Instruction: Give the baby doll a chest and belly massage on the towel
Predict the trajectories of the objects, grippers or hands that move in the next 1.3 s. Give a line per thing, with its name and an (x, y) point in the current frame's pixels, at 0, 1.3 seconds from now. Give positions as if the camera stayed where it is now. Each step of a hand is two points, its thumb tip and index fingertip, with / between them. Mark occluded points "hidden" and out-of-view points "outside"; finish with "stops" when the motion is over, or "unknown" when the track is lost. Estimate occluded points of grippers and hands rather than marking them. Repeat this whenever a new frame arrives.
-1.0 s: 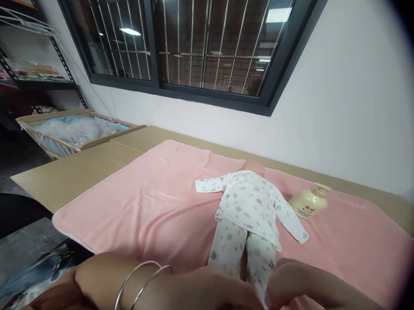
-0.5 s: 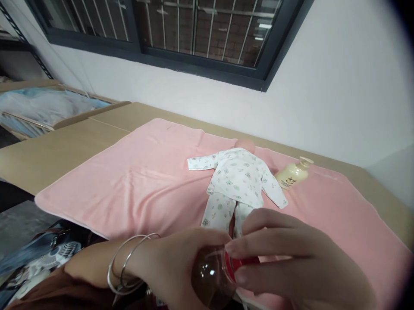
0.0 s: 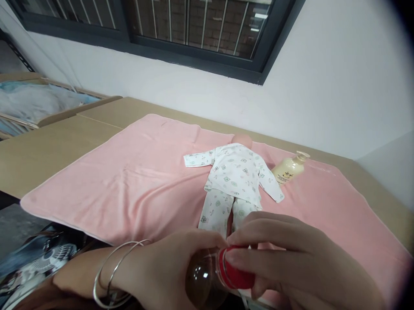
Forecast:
amber bottle with red cap: (212, 275) (172, 262)
left hand: outside/(236, 280) (169, 298)/(181, 259)

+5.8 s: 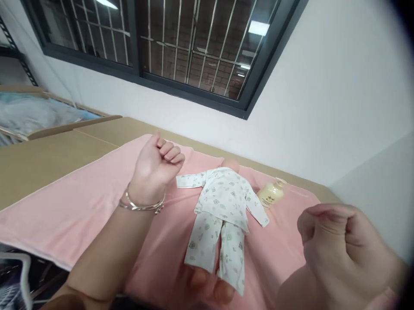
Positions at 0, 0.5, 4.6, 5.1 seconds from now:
left hand: (167, 135)/(159, 146) (258, 163)/(257, 164) unknown

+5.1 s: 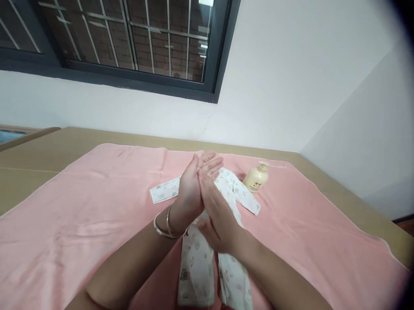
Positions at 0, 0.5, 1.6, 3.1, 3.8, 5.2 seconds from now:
left hand: (194, 153)/(214, 154) (205, 165)/(210, 165) (204, 176)/(205, 168) (207, 174)/(206, 166) (209, 174)/(211, 173) (209, 175)/(212, 174)
right hand: (197, 220)/(200, 176) (212, 176)/(209, 169) (214, 174)/(217, 168) (213, 175)/(218, 166) (214, 177)/(215, 168) (213, 177)/(215, 169)

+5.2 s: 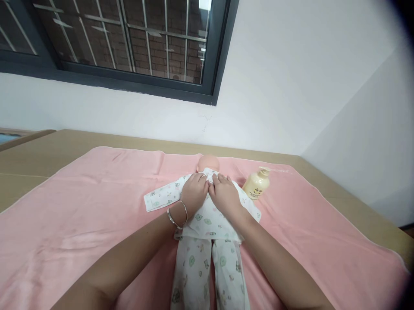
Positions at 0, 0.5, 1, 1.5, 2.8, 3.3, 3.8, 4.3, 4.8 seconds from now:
left hand: (207, 182)/(209, 180) (205, 181)/(205, 173) (205, 181)/(205, 173) (205, 181)/(205, 173) (205, 181)/(206, 173) (205, 181)/(204, 178) (205, 183)/(208, 183) (206, 182)/(206, 174) (206, 182)/(206, 173)

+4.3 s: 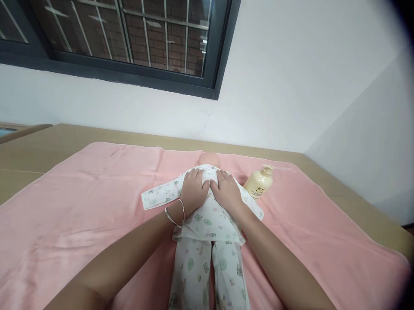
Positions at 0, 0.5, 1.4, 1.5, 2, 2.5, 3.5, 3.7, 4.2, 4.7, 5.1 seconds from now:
left hand: (206, 180)/(206, 171) (206, 180)/(206, 171) (205, 181)/(204, 171) (205, 181)/(204, 171) (206, 180)/(208, 174) (206, 180)/(205, 172) (206, 181)/(208, 179) (206, 182)/(206, 186) (205, 181)/(203, 172) stops
right hand: (213, 180)/(217, 171) (213, 180)/(216, 171) (212, 181)/(216, 171) (211, 180)/(216, 170) (212, 180)/(215, 170) (212, 180)/(217, 171) (212, 182)/(212, 172) (212, 185)/(210, 176) (212, 181)/(214, 170) stops

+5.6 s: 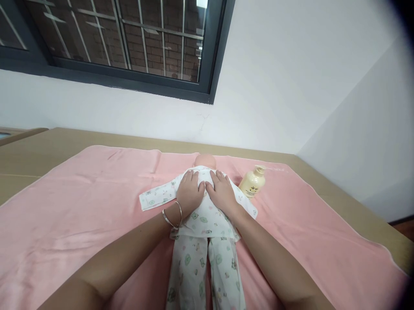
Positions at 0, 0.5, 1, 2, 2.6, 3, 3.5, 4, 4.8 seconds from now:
left hand: (201, 182)/(199, 173) (202, 182)/(203, 177) (202, 183)/(204, 181) (203, 183)/(203, 182) (203, 182)/(202, 172) (203, 182)/(202, 172) (202, 182)/(199, 172) (204, 182)/(203, 175) (204, 182)/(204, 179)

